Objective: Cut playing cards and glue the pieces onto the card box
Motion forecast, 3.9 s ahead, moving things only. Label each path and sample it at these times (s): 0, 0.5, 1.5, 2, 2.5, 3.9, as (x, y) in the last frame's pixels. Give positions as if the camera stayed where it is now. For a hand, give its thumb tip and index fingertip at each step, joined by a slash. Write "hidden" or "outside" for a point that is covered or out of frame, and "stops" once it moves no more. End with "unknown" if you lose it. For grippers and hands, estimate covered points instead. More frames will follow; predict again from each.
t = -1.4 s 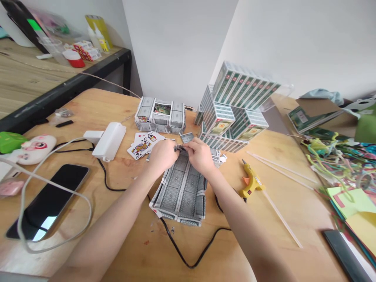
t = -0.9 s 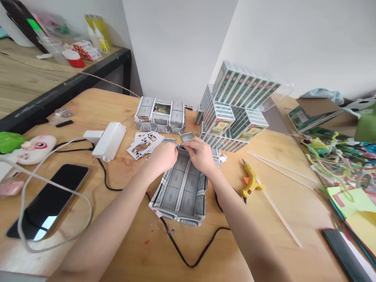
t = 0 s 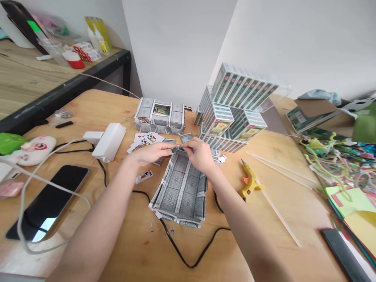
left hand: (175, 153)/(183, 148) (178, 151)/(182, 153) (177, 151)/(185, 147) (175, 150)/(179, 148) (176, 150)/(180, 148) (185, 149)/(188, 147)
right hand: (186, 147)/(180, 148) (186, 146)/(179, 148) (189, 148)/(183, 148) (191, 149)/(186, 149) (190, 150)/(185, 150) (201, 149)/(194, 148)

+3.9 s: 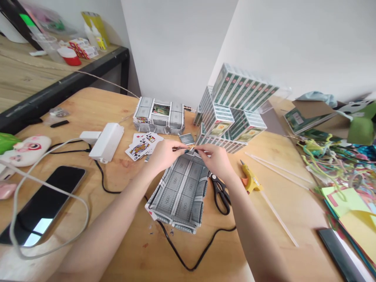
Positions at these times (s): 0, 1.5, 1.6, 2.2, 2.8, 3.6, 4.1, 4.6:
cut playing card piece: hidden (207, 156) (208, 157) (217, 147) (213, 154) (208, 154) (213, 148) (219, 139)
left hand: (185, 150)/(189, 148) (181, 154)/(183, 156) (181, 153)/(183, 157) (182, 154)/(182, 157) (183, 155)/(183, 157) (182, 155)/(183, 158) (182, 155)/(182, 158) (187, 156)/(191, 152)
right hand: (201, 150)/(194, 149) (212, 157)/(209, 157) (214, 155)/(210, 156) (219, 152)/(220, 144) (223, 155)/(221, 152) (211, 153)/(210, 156) (221, 145)/(218, 145) (225, 145)/(227, 143)

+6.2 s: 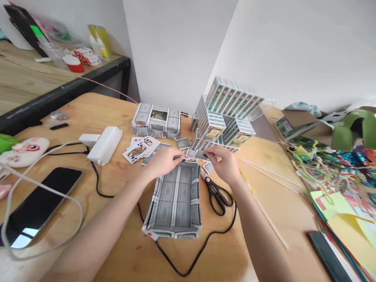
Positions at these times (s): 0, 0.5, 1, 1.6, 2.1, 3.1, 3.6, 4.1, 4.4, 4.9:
open box made of playing cards: (174, 198) (175, 198) (175, 198) (176, 199) (175, 199) (175, 200) (175, 200) (175, 199) (176, 200) (187, 200)
cut playing card piece: (200, 154) (196, 155) (191, 156) (190, 158) (189, 158) (187, 159) (186, 160) (195, 156) (200, 157) (208, 158)
left hand: (183, 158)/(186, 159) (182, 161)/(186, 158) (180, 159)/(186, 159) (181, 161)/(186, 160) (183, 160)/(186, 158) (182, 161)/(187, 158) (182, 161)/(188, 159) (183, 162)/(183, 161) (182, 164)/(184, 160) (177, 164)/(175, 166)
right hand: (209, 154)/(202, 153) (197, 158)/(193, 156) (192, 158)/(189, 159) (193, 157)/(188, 157) (195, 157)/(192, 159) (192, 157)/(187, 160) (192, 159)/(187, 162) (199, 161)/(193, 158) (195, 162)/(194, 164) (203, 161)/(205, 148)

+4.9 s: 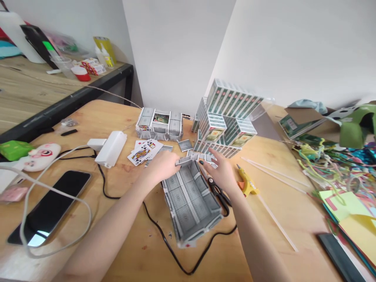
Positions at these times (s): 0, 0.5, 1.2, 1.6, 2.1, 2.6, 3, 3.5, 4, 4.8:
open box made of playing cards: (190, 201) (185, 197) (188, 190) (189, 190) (188, 189) (187, 190) (186, 191) (185, 192) (185, 192) (184, 197)
cut playing card piece: (193, 155) (193, 155) (193, 155) (193, 155) (193, 155) (193, 157) (194, 150) (186, 156) (179, 157) (170, 160)
left hand: (180, 166)/(178, 168) (175, 160)/(181, 159) (172, 157)/(179, 157) (174, 160)/(171, 164) (170, 161)/(181, 158) (173, 159)/(181, 157) (172, 160)/(177, 163) (171, 159)/(177, 164) (172, 158)/(180, 162) (170, 166)/(174, 167)
right hand: (205, 161)/(207, 149) (196, 175)/(192, 175) (194, 167)/(188, 162) (194, 167)/(187, 164) (210, 155)/(206, 155) (196, 161)/(195, 156) (197, 151)/(197, 155) (191, 156)/(185, 156) (187, 156)/(183, 160) (176, 161)/(175, 165)

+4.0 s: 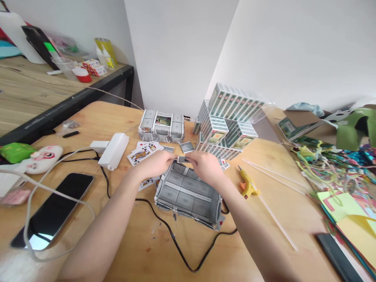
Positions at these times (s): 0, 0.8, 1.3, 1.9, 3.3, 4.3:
cut playing card piece: (182, 159) (173, 162) (174, 162) (174, 164) hidden hidden
left hand: (175, 160)/(183, 164) (173, 168)/(177, 169) (182, 171)/(182, 167) (172, 144)/(185, 163) (173, 145)/(174, 159) (179, 153)/(180, 162)
right hand: (190, 158)/(186, 162) (179, 163)/(178, 167) (178, 164)/(176, 167) (177, 165)/(174, 169) (176, 164)/(174, 165) (180, 168)/(177, 169)

